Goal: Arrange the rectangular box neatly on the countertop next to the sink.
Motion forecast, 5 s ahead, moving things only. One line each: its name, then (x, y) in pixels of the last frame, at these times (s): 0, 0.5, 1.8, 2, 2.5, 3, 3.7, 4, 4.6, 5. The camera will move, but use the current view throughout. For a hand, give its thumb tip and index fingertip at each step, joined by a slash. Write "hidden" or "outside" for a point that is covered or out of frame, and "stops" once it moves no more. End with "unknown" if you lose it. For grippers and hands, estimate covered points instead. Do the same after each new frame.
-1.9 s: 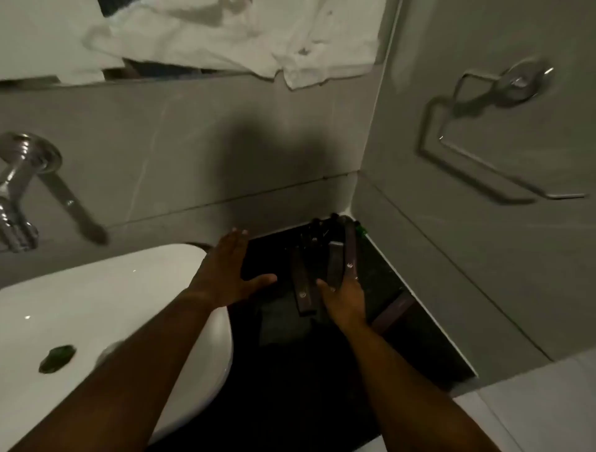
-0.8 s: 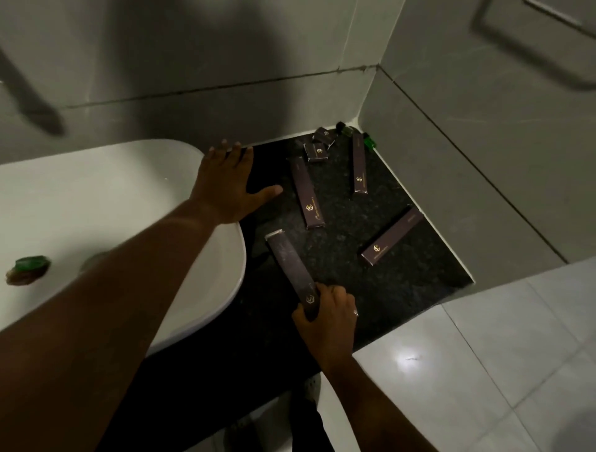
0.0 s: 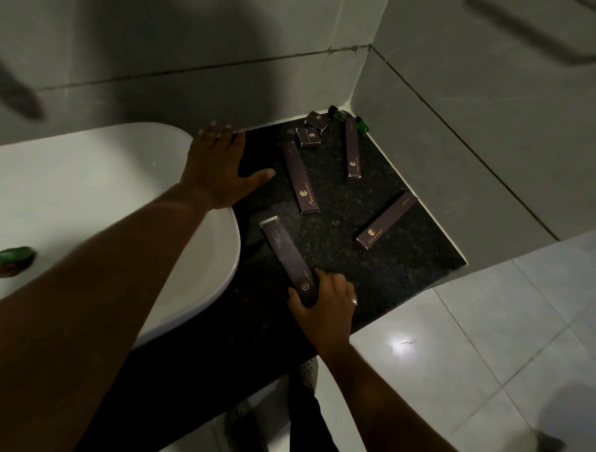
medium-width long maroon box: (300, 177) (299, 175) (328, 237) stops
slim long maroon box: (386, 220) (386, 220) (386, 220) (386, 220) (386, 220) (399, 220) (363, 221) (367, 224) stops
right hand: (290, 290)/(315, 269) (295, 201)/(315, 195) (334, 273)/(349, 260) (332, 274)/(349, 261) (332, 276)/(350, 261) (390, 243)/(406, 240) (368, 248)/(383, 237) (340, 266)/(363, 246) (334, 277)/(352, 257) (335, 277)/(352, 258)

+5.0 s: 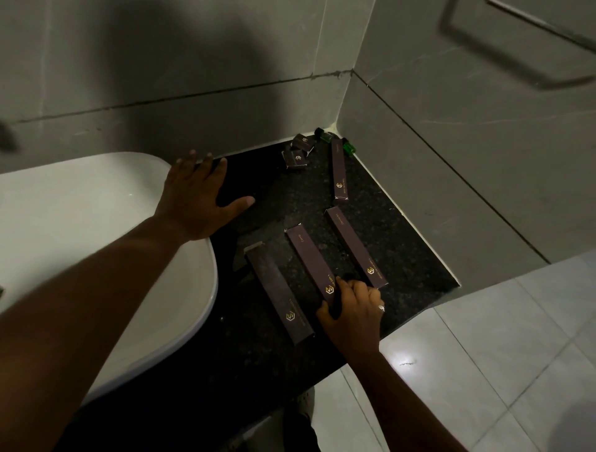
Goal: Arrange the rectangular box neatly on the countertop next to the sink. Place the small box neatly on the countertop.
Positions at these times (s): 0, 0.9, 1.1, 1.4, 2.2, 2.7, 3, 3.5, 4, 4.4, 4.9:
slim long maroon box: (339, 170) (339, 163) (360, 188) (380, 219) (385, 222) (382, 217) (385, 221) (379, 209) (368, 193) stops
small square maroon box: (295, 158) (295, 158) (295, 158) (295, 158) (295, 158) (295, 158) (295, 158) (295, 158) (286, 158) (256, 212) (246, 214)
right hand: (323, 304)/(340, 282) (334, 191)/(348, 191) (368, 216)/(377, 213) (388, 250)/(406, 239) (362, 281)/(375, 263) (389, 245)/(406, 229) (390, 252)/(404, 241) (334, 178)/(352, 166) (279, 171)/(300, 164) (257, 226)/(246, 203) (277, 181)/(284, 159)

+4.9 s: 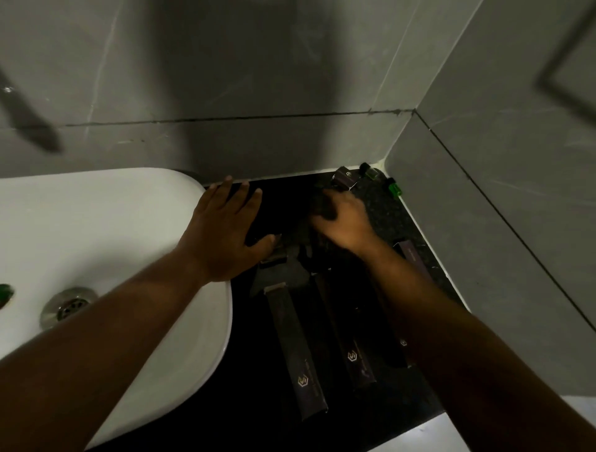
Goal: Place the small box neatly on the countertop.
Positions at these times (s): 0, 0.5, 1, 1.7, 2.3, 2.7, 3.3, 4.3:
small square maroon box: (345, 178) (342, 174) (316, 235) stops
small pale bottle with black cap: (372, 172) (372, 172) (372, 172) (372, 172) (369, 198) (366, 218) (350, 229) (350, 229)
small green bottle with black cap: (394, 188) (394, 188) (394, 188) (394, 188) (394, 188) (394, 188) (401, 191) (397, 218)
left hand: (271, 233)/(257, 189) (270, 234)/(257, 190) (270, 234)/(257, 185) (272, 234)/(258, 186) (274, 234)/(262, 187) (275, 236)/(258, 194) stops
right hand: (314, 219)/(324, 194) (333, 185)/(340, 183) (319, 252)/(308, 223) (319, 242)/(316, 210) (358, 182)/(356, 171) (360, 232)/(361, 222) (388, 187)/(390, 182) (395, 229)/(398, 219)

